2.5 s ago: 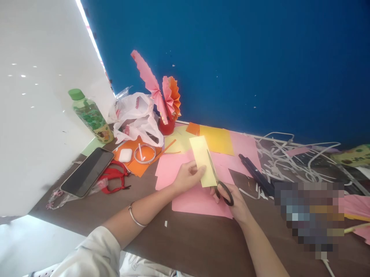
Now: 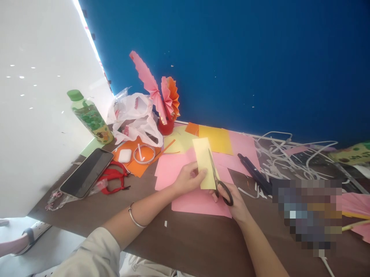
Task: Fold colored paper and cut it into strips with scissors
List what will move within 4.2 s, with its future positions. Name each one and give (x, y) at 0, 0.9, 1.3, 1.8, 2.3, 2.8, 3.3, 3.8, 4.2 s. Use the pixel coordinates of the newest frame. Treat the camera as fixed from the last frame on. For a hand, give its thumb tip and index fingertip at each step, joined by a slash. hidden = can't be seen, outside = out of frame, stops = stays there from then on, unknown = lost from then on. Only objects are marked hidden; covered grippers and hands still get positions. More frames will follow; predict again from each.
folded pale yellow paper: (204, 163) (204, 165) (202, 166) (203, 168) (203, 168) (204, 170) (205, 171) stops
left hand: (207, 169)/(207, 174) (208, 169)/(209, 175) (202, 162)/(202, 169) (204, 164)/(203, 172) (204, 163)/(205, 170) (205, 164)/(207, 170) stops

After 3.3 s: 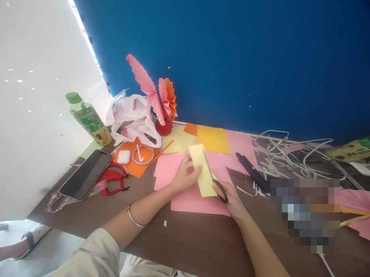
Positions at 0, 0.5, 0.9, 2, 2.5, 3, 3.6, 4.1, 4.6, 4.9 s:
folded pale yellow paper: (203, 170) (204, 172) (204, 172) (202, 176) (202, 176) (201, 177) (203, 178) (203, 179) stops
left hand: (203, 164)/(206, 169) (204, 167)/(207, 172) (204, 166)/(206, 170) (201, 162)/(201, 168) (200, 162)/(200, 167) (199, 159)/(199, 162) (200, 161)/(201, 164) (199, 160)/(200, 164) (202, 163)/(202, 167) (201, 162)/(201, 168)

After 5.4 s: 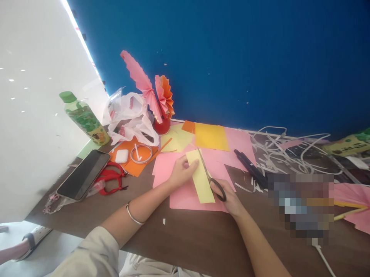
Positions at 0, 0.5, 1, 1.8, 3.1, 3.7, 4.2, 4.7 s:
folded pale yellow paper: (201, 176) (199, 176) (199, 175) (200, 180) (202, 182) (201, 182) (198, 178) (185, 162)
black-handled scissors: (209, 178) (209, 178) (208, 177) (211, 177) (210, 177) (210, 177) (207, 172) (222, 145)
left hand: (198, 160)/(198, 164) (197, 159)/(198, 163) (197, 159)/(198, 162) (204, 165)/(203, 170) (204, 166)/(204, 170) (203, 165)/(202, 170) (198, 161)/(197, 167) (179, 149)/(181, 149)
right hand: (208, 181)/(213, 194) (207, 181)/(210, 192) (207, 180)/(211, 192) (210, 179)/(211, 193) (210, 178)/(212, 190) (209, 178)/(207, 190) (208, 175)/(210, 188) (231, 147)/(232, 144)

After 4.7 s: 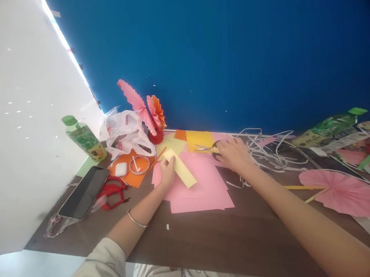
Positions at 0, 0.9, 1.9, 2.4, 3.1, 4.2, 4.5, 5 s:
folded pale yellow paper: (180, 168) (184, 168) (185, 152) (177, 148) (181, 149) stops
black-handled scissors: (210, 149) (231, 137) (218, 165) (200, 178) stops
thin pale yellow paper strip: (202, 147) (196, 156) stops
left hand: (174, 156)/(176, 156) (178, 156)/(180, 157) (188, 162)/(185, 170) (181, 158)/(178, 168) (186, 160)/(185, 163) (186, 161)/(185, 165) stops
right hand: (217, 151)/(218, 148) (217, 147)/(220, 147) (203, 170)/(207, 170) (196, 184)/(206, 193) (197, 180)/(204, 193) stops

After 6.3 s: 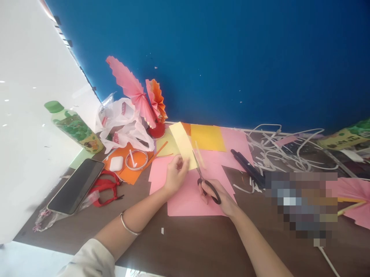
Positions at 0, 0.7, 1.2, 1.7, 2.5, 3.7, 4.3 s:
right hand: (200, 181)/(203, 195) (201, 181)/(203, 195) (201, 180)/(205, 194) (200, 180)/(207, 192) stops

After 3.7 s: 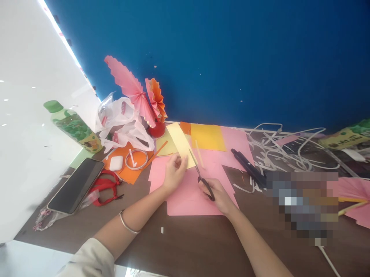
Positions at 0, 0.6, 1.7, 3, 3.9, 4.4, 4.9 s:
folded pale yellow paper: (182, 145) (184, 145) (184, 146) (187, 150) stops
left hand: (188, 156)/(184, 164) (189, 154)/(186, 164) (189, 159)/(180, 170) (192, 161)/(182, 172) stops

